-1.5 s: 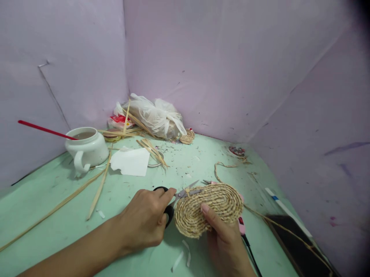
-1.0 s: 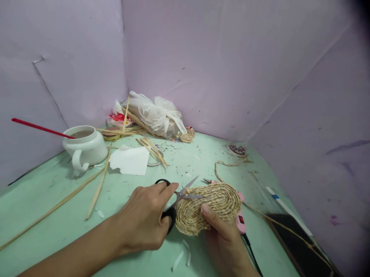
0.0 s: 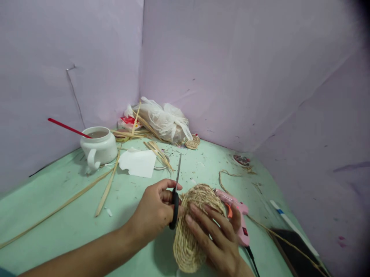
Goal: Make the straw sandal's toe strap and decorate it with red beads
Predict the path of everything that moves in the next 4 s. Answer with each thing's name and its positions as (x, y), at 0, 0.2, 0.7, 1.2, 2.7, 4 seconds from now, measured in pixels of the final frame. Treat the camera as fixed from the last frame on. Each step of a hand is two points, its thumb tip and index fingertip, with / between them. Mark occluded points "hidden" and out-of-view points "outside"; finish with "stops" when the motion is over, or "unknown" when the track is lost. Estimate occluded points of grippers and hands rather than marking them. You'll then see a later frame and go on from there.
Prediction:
black-handled scissors: (176, 192) (175, 191) (194, 215) (182, 212) (202, 221) (170, 202)
woven straw sandal: (197, 227) (193, 225) (206, 231) (221, 216) (193, 203) (208, 217)
left hand: (189, 213)/(181, 191) (186, 209)/(180, 188) (171, 222)/(194, 212) (169, 220)/(189, 213) (195, 239)/(208, 219) (155, 203)/(174, 194)
right hand: (199, 239)/(185, 226) (212, 244)/(201, 250) (196, 225)/(193, 207) (214, 210)/(217, 209) (201, 205)/(203, 197) (216, 212)/(206, 199)

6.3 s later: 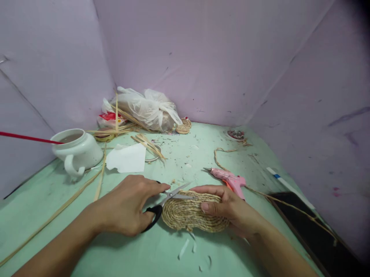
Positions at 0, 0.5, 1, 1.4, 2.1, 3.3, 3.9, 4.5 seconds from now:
woven straw sandal: (195, 212) (195, 214) (196, 211) (192, 200) (183, 184) stops
right hand: (201, 208)/(190, 193) (201, 210)/(190, 193) (202, 207)/(192, 191) (200, 196)/(195, 183) (227, 182)/(242, 201) (237, 202)/(228, 199) (231, 205)/(229, 207) (236, 204)/(232, 206)

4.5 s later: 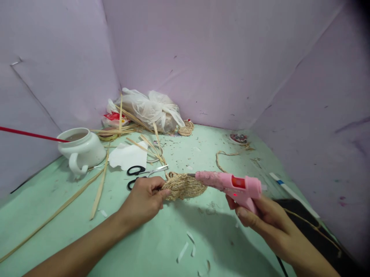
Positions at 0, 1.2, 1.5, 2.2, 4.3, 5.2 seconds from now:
woven straw sandal: (184, 186) (187, 188) (189, 189) (188, 192) (193, 187) (189, 189)
pink hot glue gun: (235, 188) (233, 184) (230, 186) (223, 190) (233, 165) (224, 189)
left hand: (168, 191)/(163, 200) (173, 190)/(166, 200) (174, 190)/(165, 199) (179, 194)/(168, 202) (175, 186)/(164, 195) (174, 186)/(163, 197)
right hand: (237, 209)/(234, 210) (233, 203)/(233, 208) (231, 205)/(230, 209) (227, 209)/(232, 215) (231, 175)/(235, 173) (227, 205)/(217, 196)

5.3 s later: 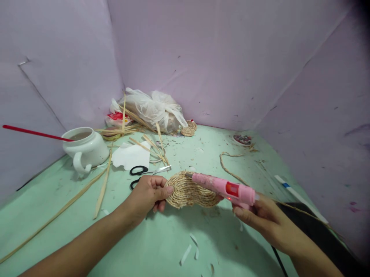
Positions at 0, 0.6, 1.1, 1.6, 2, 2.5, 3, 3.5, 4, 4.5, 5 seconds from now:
woven straw sandal: (193, 190) (192, 192) (192, 192) (194, 188) (195, 189) (199, 187) (187, 175) (183, 173) (195, 205) (208, 200) (210, 196)
pink hot glue gun: (229, 191) (227, 192) (236, 188) (227, 162) (227, 165) stops
left hand: (178, 188)/(166, 197) (178, 191)/(166, 199) (178, 188)/(166, 198) (178, 187)/(168, 197) (178, 189)/(169, 198) (178, 186)/(170, 196) (178, 189)/(167, 191) (169, 182)/(163, 187) (174, 196)/(167, 202) (155, 169)/(155, 169) (135, 185)/(143, 181)
right hand: (230, 207)/(217, 193) (230, 207)/(217, 193) (239, 204)/(231, 198) (227, 171)/(226, 168) (236, 175)/(227, 172) (225, 195)/(218, 171) (234, 173)/(237, 169) (222, 173)/(228, 169) (214, 196)/(206, 202) (203, 198)/(198, 193) (205, 195)/(202, 188)

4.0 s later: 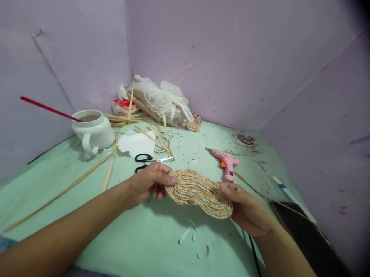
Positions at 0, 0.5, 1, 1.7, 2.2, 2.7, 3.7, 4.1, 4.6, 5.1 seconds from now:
black-handled scissors: (153, 162) (153, 162) (156, 160) (163, 149) (175, 165) (188, 189) (187, 189) (188, 189) (188, 190) (188, 186)
woven straw sandal: (199, 193) (211, 190) (213, 186) (213, 187) (217, 187) (216, 189) (211, 195) (210, 196) (210, 197) (212, 194)
left hand: (180, 183)/(172, 188) (161, 157)/(161, 158) (140, 171)/(148, 168) (160, 156)/(157, 161) (178, 178)/(175, 170) (175, 200)/(186, 182) (172, 200)/(185, 181) (174, 200)/(187, 177) (175, 201)/(187, 180) (176, 193)/(189, 183)
right hand: (218, 186)/(209, 191) (206, 187)/(201, 183) (209, 185)/(205, 179) (215, 178)/(207, 176) (215, 180)/(209, 175) (214, 181)/(209, 176) (204, 191)/(199, 182) (203, 193)/(197, 182) (202, 192)/(198, 183) (207, 189)/(204, 181)

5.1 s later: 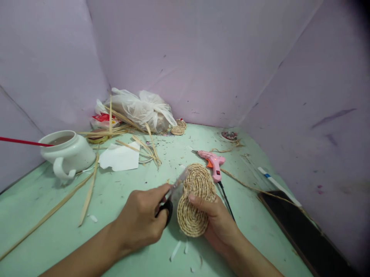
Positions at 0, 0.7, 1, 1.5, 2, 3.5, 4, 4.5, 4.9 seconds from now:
woven straw sandal: (195, 200) (196, 200) (197, 200) (197, 201) (196, 201) (197, 200) (193, 204) (194, 205) (192, 207)
left hand: (161, 206)/(173, 192) (160, 207)/(171, 183) (157, 206)/(171, 185) (157, 208)/(172, 185) (154, 207)/(170, 187) (160, 202)/(168, 177) (158, 203)/(168, 178) stops
right hand: (189, 196)/(187, 187) (186, 197)/(185, 188) (187, 197)/(185, 186) (186, 199)/(184, 189) (186, 200)/(184, 192) (190, 195)/(189, 184) (183, 203)/(183, 198) (183, 205)/(183, 201) (182, 207)/(183, 207)

